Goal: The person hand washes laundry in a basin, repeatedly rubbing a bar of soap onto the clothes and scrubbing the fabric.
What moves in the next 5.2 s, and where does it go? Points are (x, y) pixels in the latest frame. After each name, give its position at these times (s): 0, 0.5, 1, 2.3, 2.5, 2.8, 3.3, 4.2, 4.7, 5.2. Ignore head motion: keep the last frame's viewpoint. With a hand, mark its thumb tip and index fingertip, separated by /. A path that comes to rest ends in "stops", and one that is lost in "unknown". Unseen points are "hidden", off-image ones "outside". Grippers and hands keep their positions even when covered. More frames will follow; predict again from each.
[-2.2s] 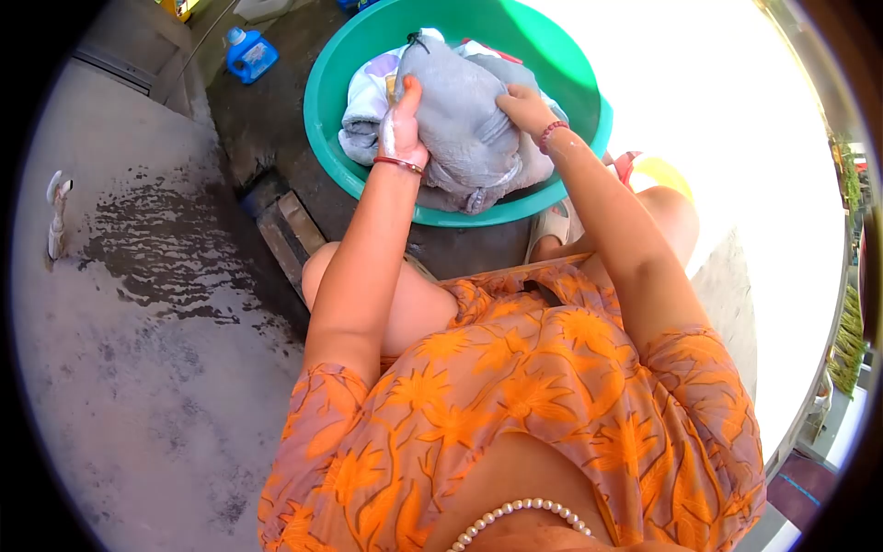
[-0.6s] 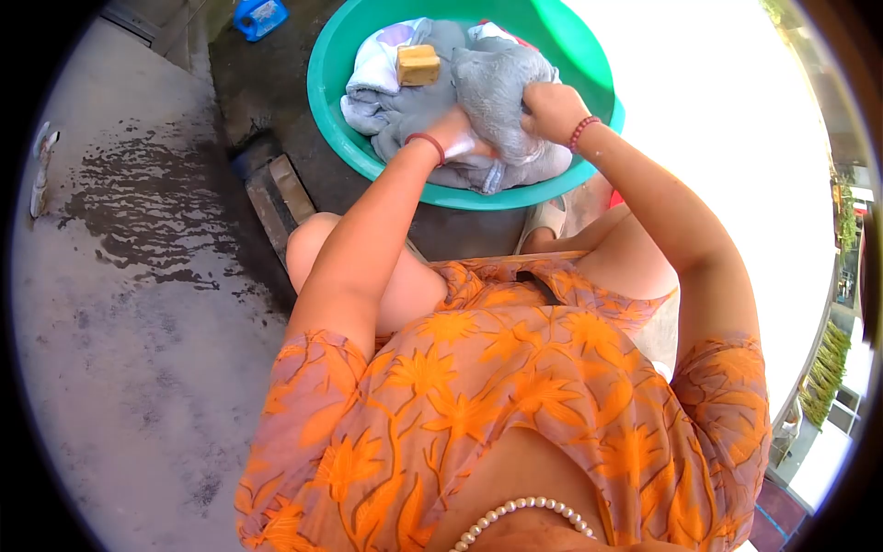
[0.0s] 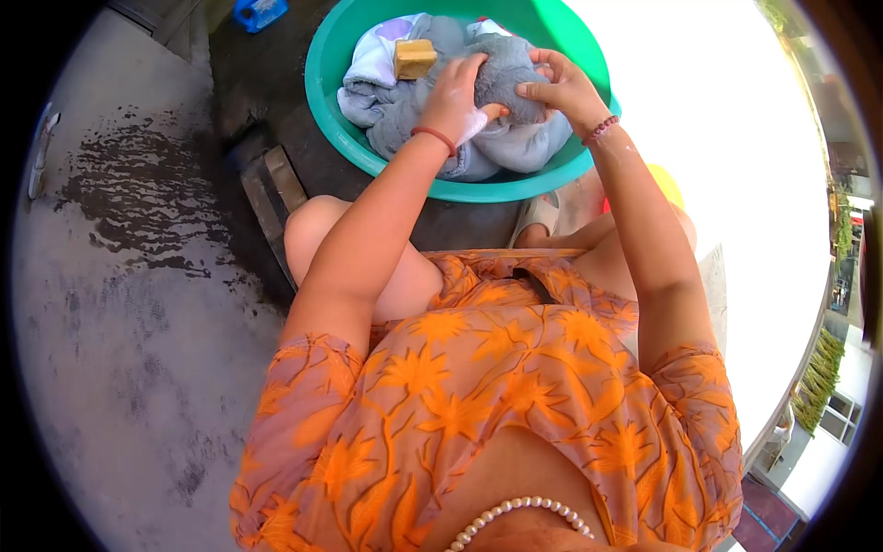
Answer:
grey fleece-lined laundry piece: (462, 99) (470, 94) (460, 100) (443, 105) (450, 105) (450, 104) (459, 101) (473, 92) (438, 109) (453, 108)
yellow bar of soap: (415, 58) (415, 58) (415, 58) (450, 73) (462, 69) (491, 43) (529, 47) (631, 47) (547, 41) (471, 89)
left hand: (495, 98)/(489, 61) (471, 99)/(466, 75) (485, 153)/(503, 144) (485, 167)/(504, 164) (483, 174)/(501, 168) (482, 168)/(501, 163) (490, 179)/(502, 161) (559, 116)/(543, 89) (353, 132)/(353, 115) (390, 169)/(398, 136)
right hand: (519, 88)/(525, 56) (512, 88)/(504, 76) (580, 111)/(579, 103) (469, 105)/(442, 75) (470, 92)/(461, 62) (488, 53)/(495, 34) (529, 61)/(536, 37) (635, 46)/(618, 48) (518, 38)/(516, 30) (460, 99)/(480, 72)

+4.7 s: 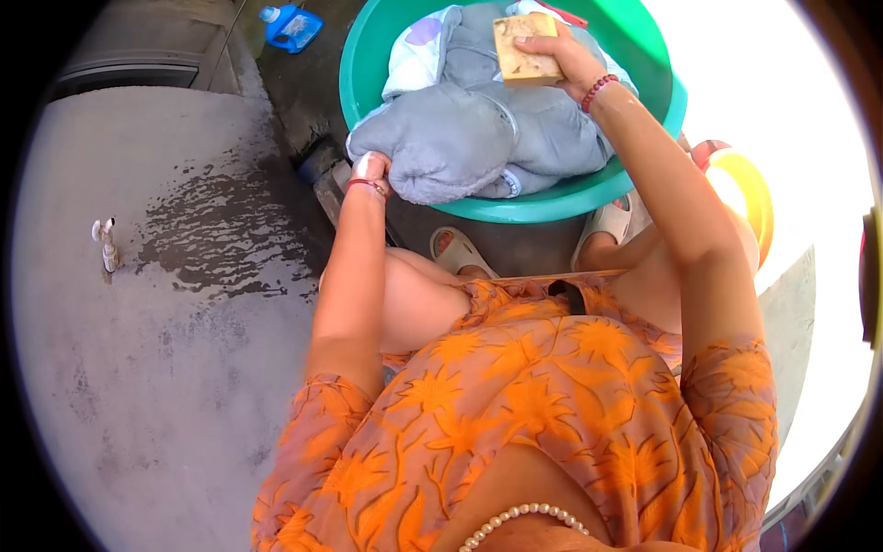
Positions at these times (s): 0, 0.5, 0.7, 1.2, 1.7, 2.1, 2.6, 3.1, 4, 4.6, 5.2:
grey fleece-lined laundry piece: (476, 117) (482, 121) (478, 127) (490, 111) (479, 106) (482, 97) (488, 105) (415, 87) (439, 108) (412, 118) (444, 104)
yellow bar of soap: (527, 48) (499, 103) (538, 102) (549, 119) (531, 113) (659, 45) (491, 24) (443, 77) (378, 134) (410, 88) (479, 76)
left hand: (391, 158)/(391, 137) (427, 195)/(434, 157) (422, 175)/(439, 149) (449, 163)/(443, 135) (504, 171)/(516, 150) (597, 117)/(589, 81) (378, 58)/(388, 66) (261, 112)/(284, 87) (368, 197)/(371, 194) (282, 148)/(293, 133) (296, 109)/(276, 109)
right hand: (517, 39)/(521, 24) (488, 110)/(507, 73) (524, 106)/(548, 73) (531, 119)/(558, 94) (515, 125)/(520, 90) (656, 33)/(664, 31) (476, 12)/outside (425, 74)/(439, 58) (359, 144)/(355, 106) (388, 93)/(401, 63) (463, 74)/(486, 58)

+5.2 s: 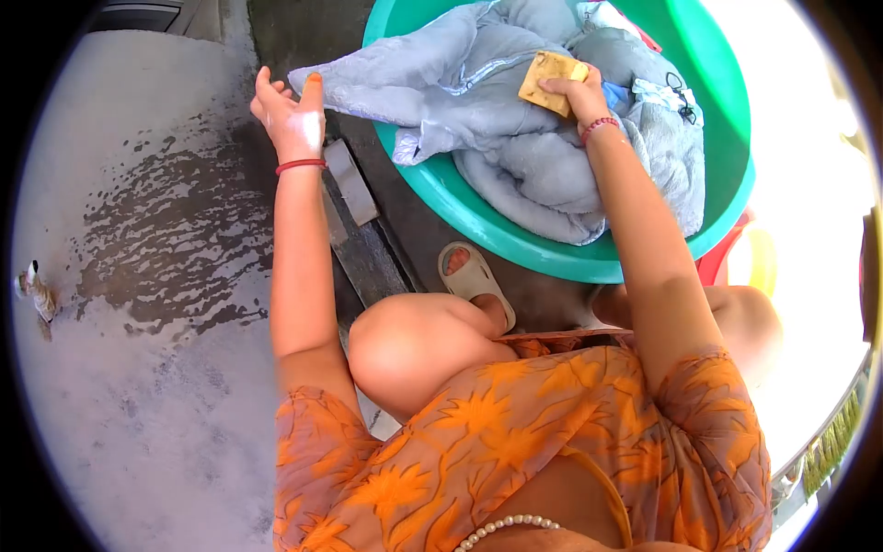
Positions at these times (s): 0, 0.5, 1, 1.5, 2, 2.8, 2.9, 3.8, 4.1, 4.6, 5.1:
grey fleece-lined laundry piece: (524, 117) (529, 111) (647, 110) (644, 182) (585, 153) (570, 146) (567, 144) (563, 105) (569, 114) (590, 120) (590, 129)
yellow bar of soap: (553, 83) (581, 107) (646, 105) (752, 108) (545, 216) (486, 176) (484, 160) (550, 162) (555, 164) (582, 158) (574, 121)
left hand: (305, 75)/(273, 70) (507, 75)/(461, 73) (637, 43)/(645, 7) (622, 170)/(597, 93) (557, 290)/(558, 271) (566, 275)/(575, 250) (563, 269)/(565, 254) (577, 198)/(543, 143) (577, 193)/(546, 141) (588, 203)/(547, 142) (586, 231)/(572, 212)
right hand: (544, 79)/(567, 63) (602, 106)/(582, 92) (685, 120)/(642, 76) (809, 128)/(763, 54) (556, 235)/(531, 185) (497, 195)/(469, 149) (487, 172)/(471, 125) (538, 74)/(530, 45) (552, 106)/(538, 83) (584, 185)/(585, 125) (567, 129)/(556, 85)

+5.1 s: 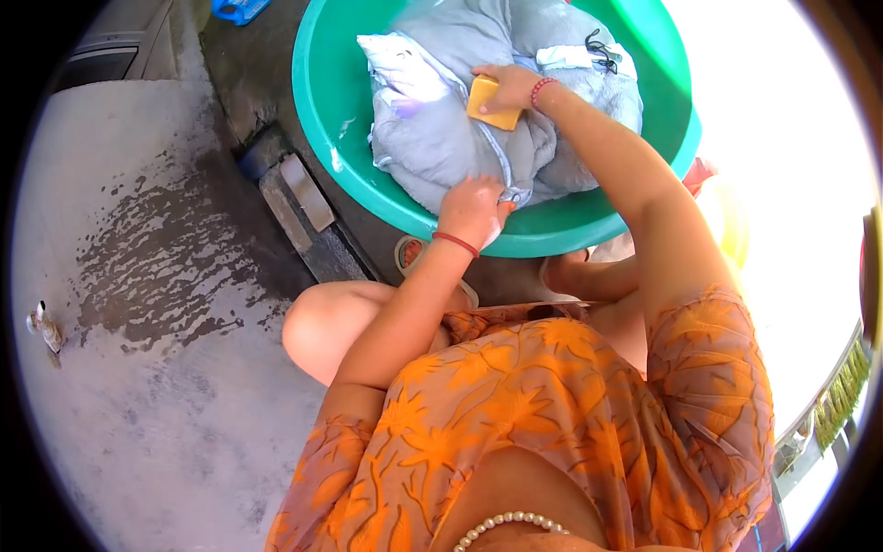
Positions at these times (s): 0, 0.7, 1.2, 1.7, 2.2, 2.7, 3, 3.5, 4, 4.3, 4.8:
grey fleece-lined laundry piece: (497, 108) (516, 85) (528, 135) (479, 156) (461, 146) (460, 159) (459, 144) (465, 122) (479, 138) (495, 121) (434, 127)
yellow bar of soap: (494, 102) (605, 90) (652, 52) (458, 154) (404, 253) (368, 132) (439, 219) (490, 30) (489, 139) (346, 296) (464, 55)
left hand: (510, 206)/(497, 190) outside (496, 193)/(490, 160) (518, 260)/(498, 267) (522, 260)/(502, 263) (516, 258)/(496, 261) (520, 255)/(499, 259) (501, 241)/(495, 265) (403, 183)/(406, 161) (262, 163)/(296, 134) (258, 165)/(300, 142)
right hand: (487, 112)/(473, 71) (599, 90)/(552, 69) (656, 35)/(615, 23) (485, 147)/(457, 104) (468, 229)/(405, 220) (395, 114)/(380, 67) (498, 212)/(442, 205) (497, 43)/(491, 15) (498, 147)/(454, 107) (344, 205)/(301, 144) (453, 55)/(485, 33)

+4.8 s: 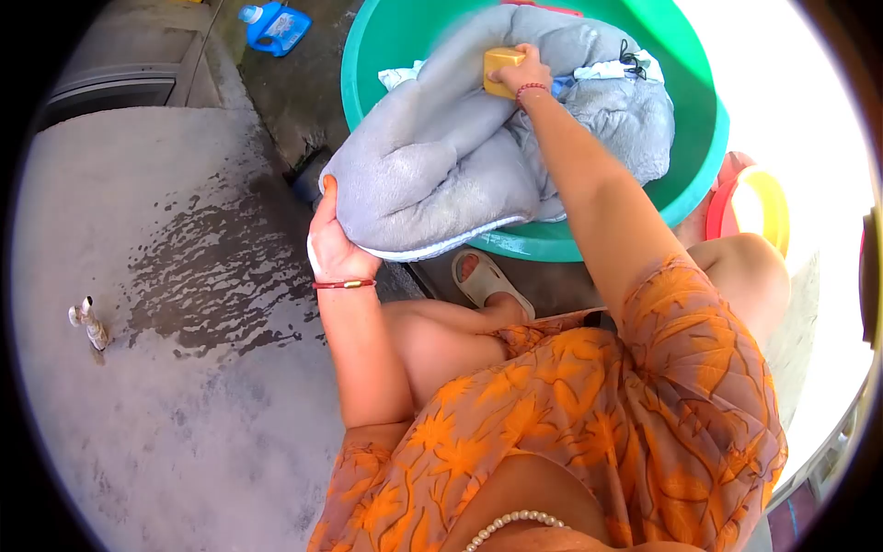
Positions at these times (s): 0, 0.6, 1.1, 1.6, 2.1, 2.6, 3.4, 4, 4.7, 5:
grey fleece-lined laundry piece: (490, 138) (498, 140) (495, 139) (511, 133) (535, 115) (542, 133) (519, 138) (523, 139) (534, 147) (539, 134)
yellow bar of soap: (505, 72) (406, 110) (453, 90) (483, 74) (483, 74) (483, 74) (483, 74) (539, 103) (538, 150) (578, 119)
left hand: (326, 175)/(363, 156) (330, 174)/(355, 162) (330, 167)/(359, 151) (426, 158)/(413, 128) (430, 107)/(416, 58) (518, 179)/(524, 171) (399, 176)/(401, 166) (420, 183)/(423, 163) (514, 193)/(486, 209) (511, 98)/(493, 103)
right hand: (493, 74)/(519, 51) (407, 143)/(407, 90) (444, 108)/(434, 77) (494, 32)/(501, 5) (593, 23)/(586, 31) (531, 189)/(543, 172) (524, 49)/(527, 38) (554, 95)/(529, 77) (539, 163)/(520, 111) (585, 120)/(562, 93)

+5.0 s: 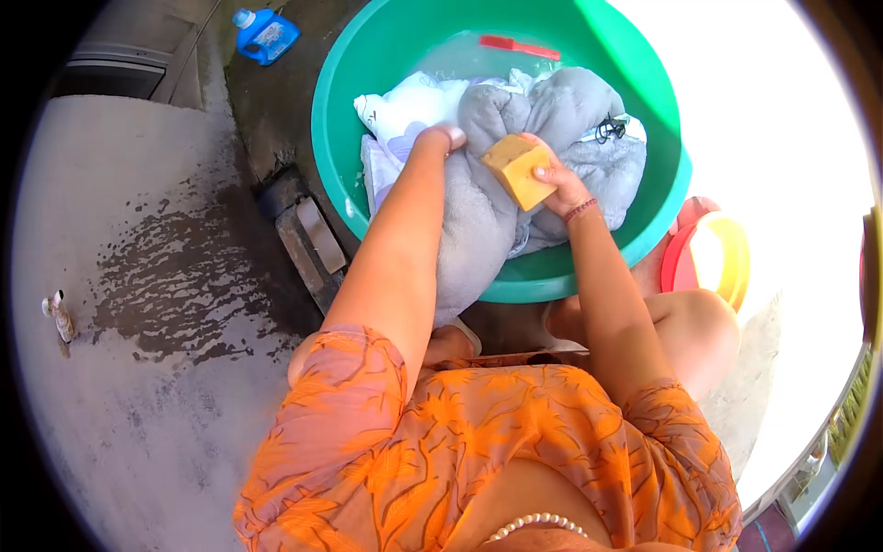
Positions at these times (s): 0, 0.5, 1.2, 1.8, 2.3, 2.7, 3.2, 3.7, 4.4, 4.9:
grey fleece-lined laundry piece: (499, 172) (476, 169) (485, 199) (479, 195) (483, 191) (495, 173) (496, 155) (533, 180) (457, 197) (455, 200)
yellow bar of soap: (521, 171) (592, 154) (411, 215) (370, 278) (486, 189) (607, 154) (629, 138) (674, 170) (431, 193) (476, 199)
left hand: (472, 137)/(455, 141) (323, 79)/(367, 61) (394, 250)/(406, 243) (322, 221)/(337, 208) (325, 115)/(335, 111) (458, 33)/(456, 24) (493, 174)/(484, 161) (413, 163)/(402, 80) (422, 299)/(396, 270) (435, 297)/(421, 260)
right hand: (538, 167)/(520, 138) (599, 138)/(569, 81) (427, 189)/(436, 149) (379, 268)/(368, 222) (478, 166)/(483, 140) (620, 152)/(599, 133) (639, 151)/(616, 129) (662, 153)/(634, 106) (429, 194)/(419, 148) (482, 184)/(459, 148)

